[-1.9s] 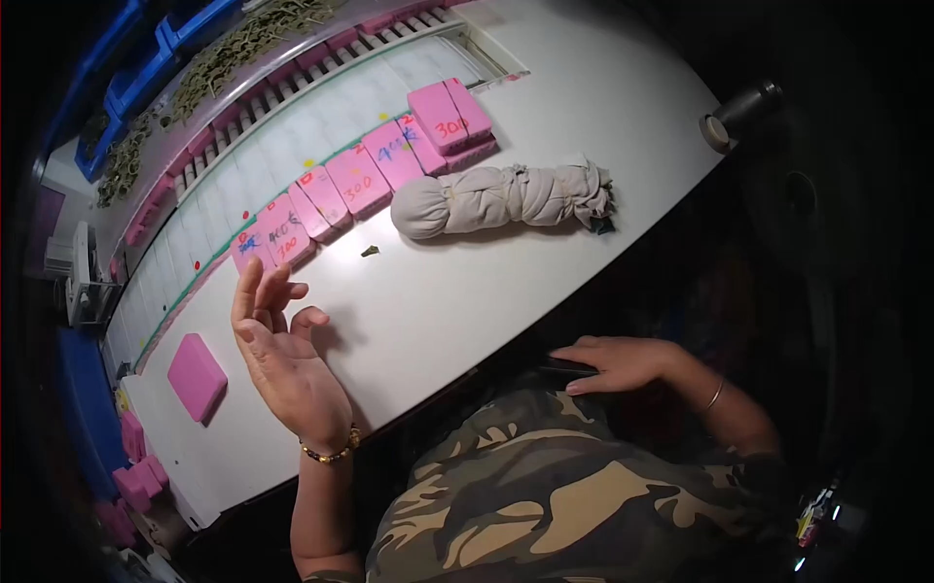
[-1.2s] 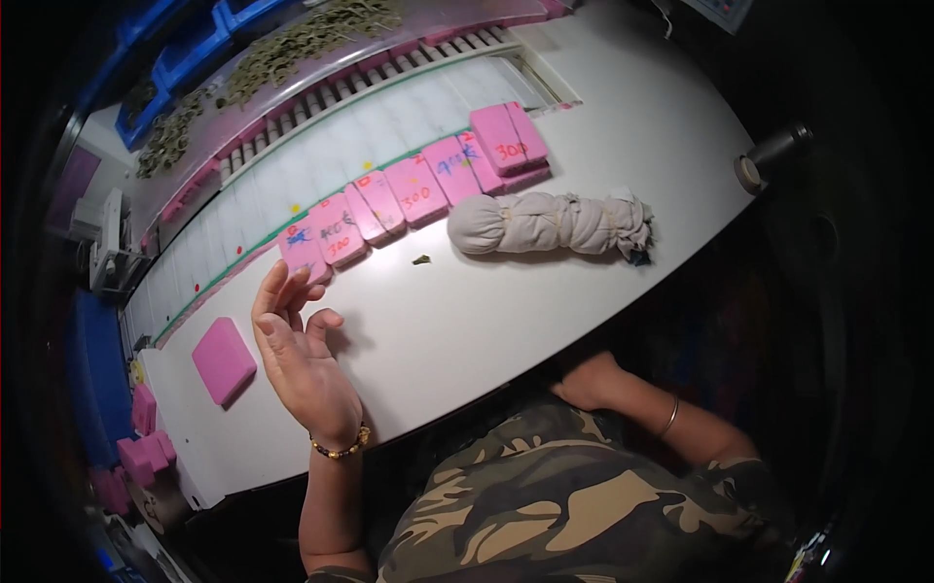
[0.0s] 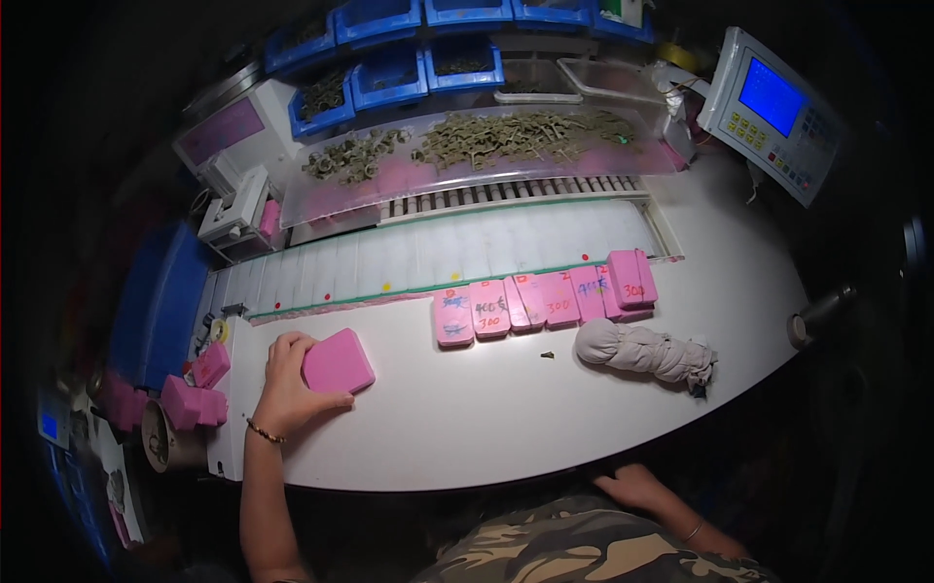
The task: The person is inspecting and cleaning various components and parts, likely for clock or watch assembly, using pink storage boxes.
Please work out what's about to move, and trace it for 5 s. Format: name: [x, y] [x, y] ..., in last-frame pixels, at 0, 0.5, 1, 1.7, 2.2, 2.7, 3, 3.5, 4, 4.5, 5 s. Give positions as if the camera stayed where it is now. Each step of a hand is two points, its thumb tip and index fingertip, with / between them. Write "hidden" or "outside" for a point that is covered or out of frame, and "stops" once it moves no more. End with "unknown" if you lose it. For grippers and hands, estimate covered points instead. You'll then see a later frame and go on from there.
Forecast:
plain pink rubber mold: [339, 364] [447, 390] [506, 390] [520, 391] [513, 405] [505, 399] [507, 389] [523, 404] [523, 404] [523, 404] [512, 397]
branched green wax ring casting: hidden hidden hidden [508, 376] [502, 385] [507, 381] [563, 320] [517, 364] [519, 349] [615, 107] hidden
left hand: [345, 407]/[315, 346] [455, 413]/[435, 370] [507, 404]/[516, 377] [473, 350]/[488, 352] [482, 351]/[497, 371] [468, 345]/[492, 359] [473, 368]/[466, 358] [514, 378]/[510, 380] [509, 362]/[504, 363] [512, 376]/[505, 352] [519, 435]/[507, 388]
right hand: [591, 488]/[609, 481] [619, 501]/[622, 485] [530, 405]/[519, 380] [540, 450]/[541, 439] [527, 393]/[511, 350] [530, 408]/[521, 398] [576, 318]/[581, 301] [534, 357]/[538, 355] [571, 324]/[575, 316] [644, 119]/[626, 115] [543, 383]/[530, 316]

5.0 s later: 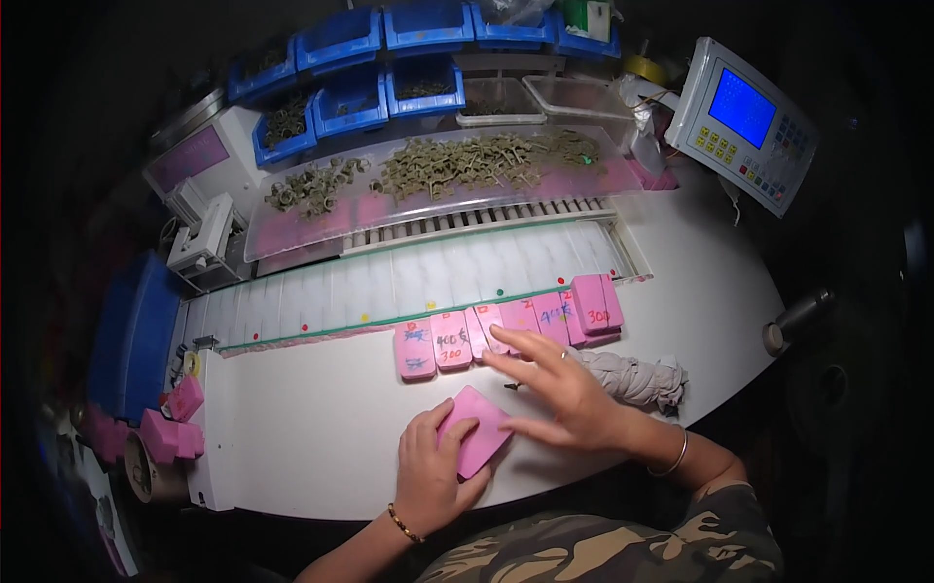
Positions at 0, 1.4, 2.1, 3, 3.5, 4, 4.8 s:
plain pink rubber mold: [474, 430] [433, 409] [415, 399] [412, 414] [418, 397] [393, 397] [296, 283]
tied gray cloth powder pouch: [625, 380] [581, 376] [500, 416] [515, 371] [605, 372] stops
left hand: [487, 463]/[471, 419] [449, 477]/[401, 362] [451, 472]/[404, 358] [447, 464]/[376, 351] [425, 409]/[394, 358] [428, 404]/[380, 378] [308, 293]/[277, 280]
right hand: [505, 416]/[488, 351] [601, 388]/[561, 364] [491, 451]/[451, 434] [501, 401]/[458, 385] [477, 410]/[468, 338] [460, 389]/[464, 364] [614, 325]/[612, 262]

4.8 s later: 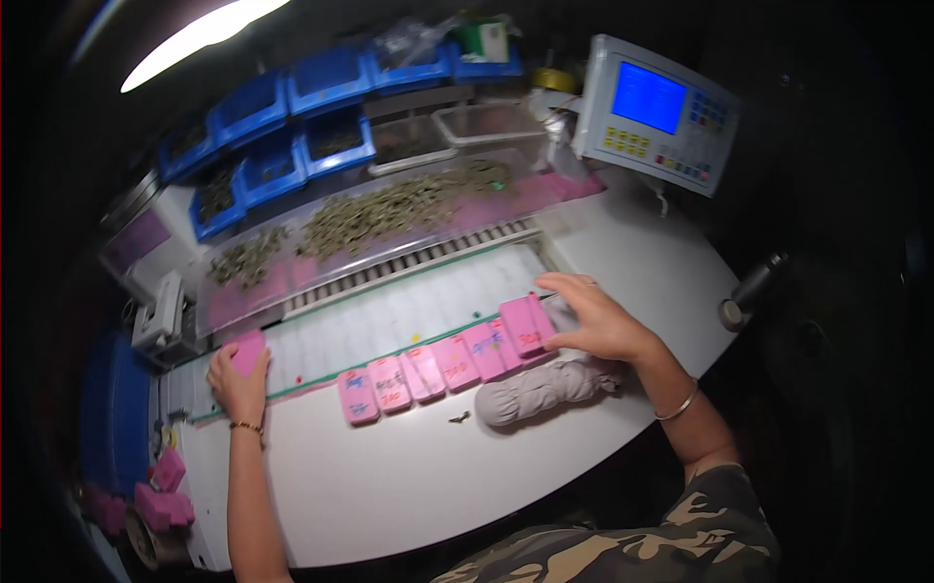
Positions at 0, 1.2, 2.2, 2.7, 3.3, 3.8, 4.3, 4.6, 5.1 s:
plain pink rubber mold: [247, 351] [218, 374] [218, 374] [218, 374] [218, 374] hidden hidden hidden hidden
pink mold marked 300 with round hole: [528, 324] [559, 322] [550, 320] [542, 326] [398, 382] [395, 386] [415, 401] [458, 412] [448, 433]
pink mold with blue scribbles: [358, 396] [358, 396] [358, 396] [337, 404] [223, 439] stops
pink mold marked 400 and 300: [390, 383] [390, 383] [390, 383] [366, 396] [239, 427] [234, 437] stops
narrow banded pink mold: [422, 373] [422, 373] [422, 373] [398, 384] [257, 423] [255, 431] stops
pink mold marked 2 and 300: [455, 363] [455, 363] [455, 363] [432, 372] [284, 423] stops
banded pink mold with blue 400: [490, 350] [490, 350] [490, 350] [464, 360] [312, 415] stops
pink mold with blue writing and yellow dot: [533, 356] [533, 356] [533, 356] [499, 347] [351, 404] [338, 404] stops
left hand: [264, 357]/[234, 348] [337, 405]/[314, 372] [329, 422]/[308, 388] [360, 428]/[335, 397] [297, 451]/[265, 423] [397, 429]/[374, 379] [437, 430]/[414, 363] [466, 462]/[447, 413] [476, 470]/[458, 460]
right hand: [551, 343]/[538, 283] [565, 351]/[541, 292] [653, 198]/[653, 175] [551, 357]/[534, 300] [424, 407]/[400, 356] [506, 384]/[485, 348] [483, 422]/[479, 350] [463, 406]/[423, 404] [444, 473]/[430, 390]

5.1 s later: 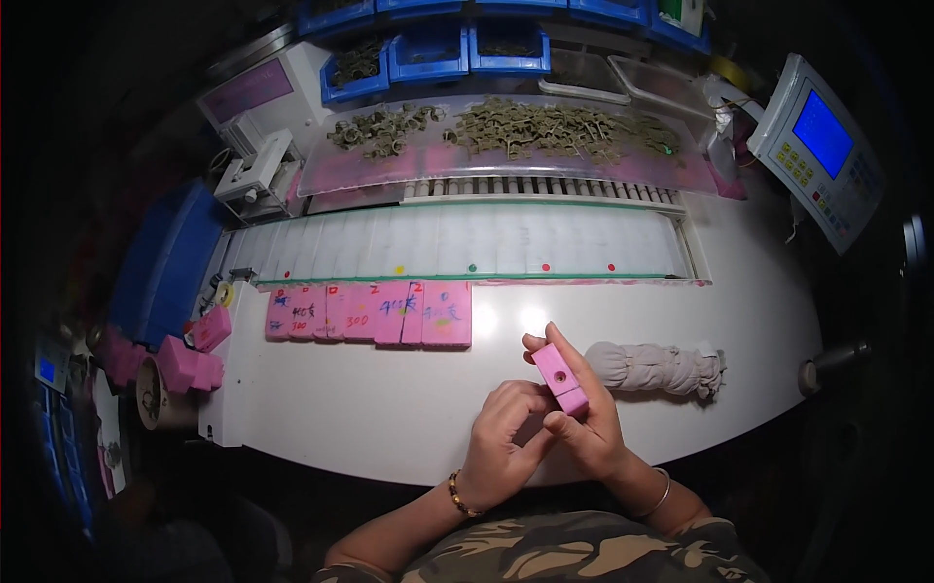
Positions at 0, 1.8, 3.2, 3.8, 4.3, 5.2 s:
pink mold marked 300 with round hole: [559, 379] [582, 353] [545, 371] [484, 377] [504, 400] [511, 391]
round pink and blue mold plug: hidden [572, 428] [424, 314] stops
round green wax pendant casting: hidden [585, 354] [544, 377] [473, 337] [505, 374] [505, 387]
left hand: [559, 427]/[547, 410] [542, 428]/[563, 418] [542, 421]/[522, 327] [429, 329]/[492, 315] [481, 347]/[518, 352] [491, 338]/[520, 359]
right hand: [538, 421]/[551, 326] [591, 346]/[558, 320] [544, 408]/[544, 325] [510, 463]/[507, 419] [532, 386]/[535, 358] [534, 400]/[536, 383]

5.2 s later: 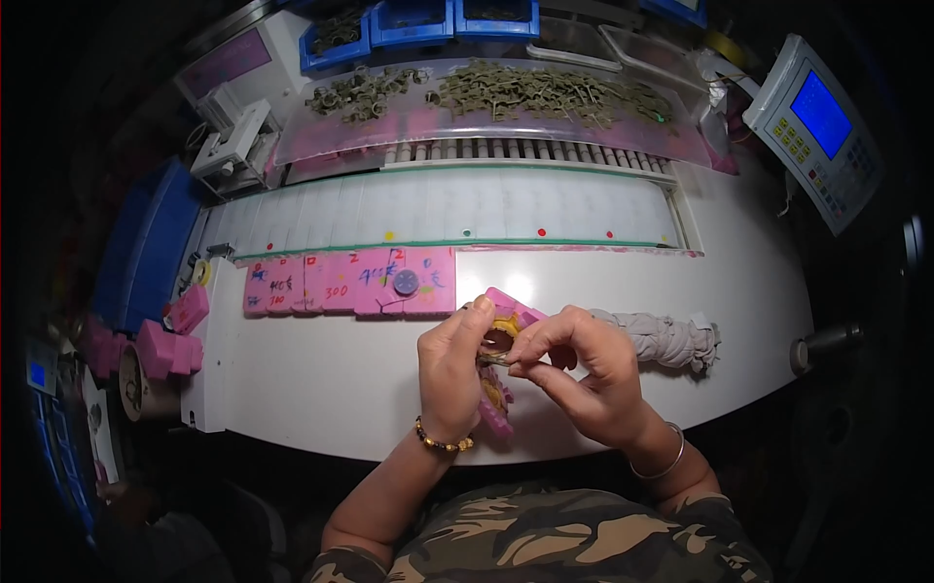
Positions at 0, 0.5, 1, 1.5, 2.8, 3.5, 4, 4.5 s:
pink mold marked 300 with round hole: [499, 361] [495, 354] [494, 337] [483, 339] [532, 401] [505, 415] [510, 429] [498, 403]
round green wax pendant casting: [493, 357] [488, 339] [504, 324] [525, 307] [555, 320] [540, 352] [545, 334] [506, 319]
left hand: [477, 306]/[508, 328] [455, 292]/[502, 306] [450, 303]/[490, 299] [414, 296]/[468, 286] [522, 354]/[521, 349] [517, 340]/[524, 369] [527, 355]/[537, 380] [491, 341]/[501, 356]
right hand: [524, 371]/[526, 353] [500, 363]/[504, 314] [489, 351]/[503, 327] [512, 321]/[519, 317] [541, 344]/[548, 328] [543, 358]/[539, 343] [568, 340]/[557, 319] [562, 315]/[554, 284]

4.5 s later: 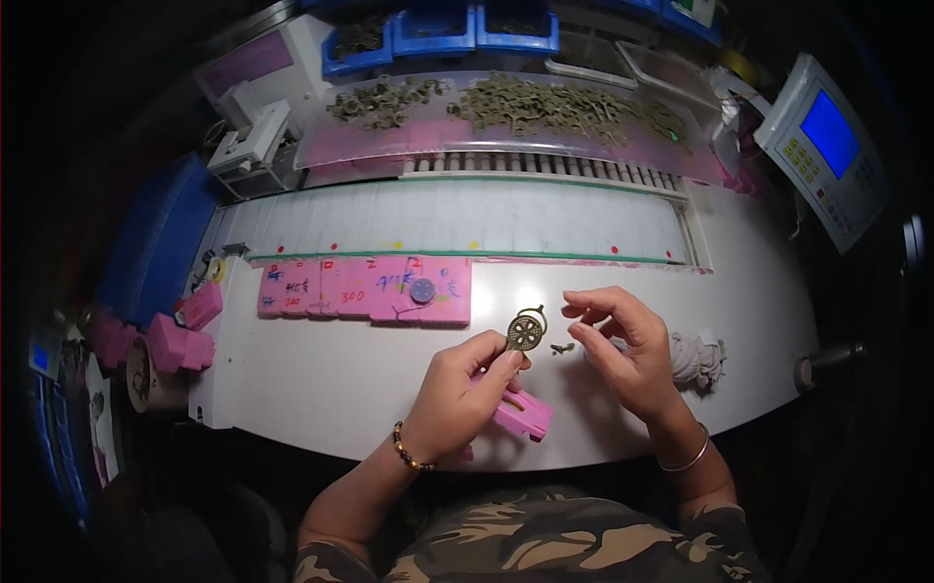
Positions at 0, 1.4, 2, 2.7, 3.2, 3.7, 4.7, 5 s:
tied gray cloth powder pouch: [683, 359] [683, 359] [670, 308] [570, 363] [549, 397] [604, 356] [622, 331] [622, 331]
pink mold marked 300 with round hole: [514, 412] [510, 349] [518, 365] [500, 358] [434, 341] [376, 327] [400, 345] [436, 346]
round pink and blue mold plug: [422, 291] [422, 291] [422, 291] [422, 291] [422, 291] [422, 291] [578, 291] [576, 309]
left hand: [510, 352]/[518, 367] [460, 287]/[523, 304] [478, 299]/[532, 322] [442, 290]/[512, 308] [355, 352]/[448, 288] [289, 300]/[371, 274] [328, 303]/[394, 284] [358, 294]/[436, 295]
right hand: [580, 330]/[574, 300] [525, 406]/[502, 375] [651, 336]/[647, 282] [567, 374]/[535, 323] [548, 411]/[514, 371] [592, 364]/[565, 321] [580, 286]/[588, 283] [578, 298]/[590, 298]

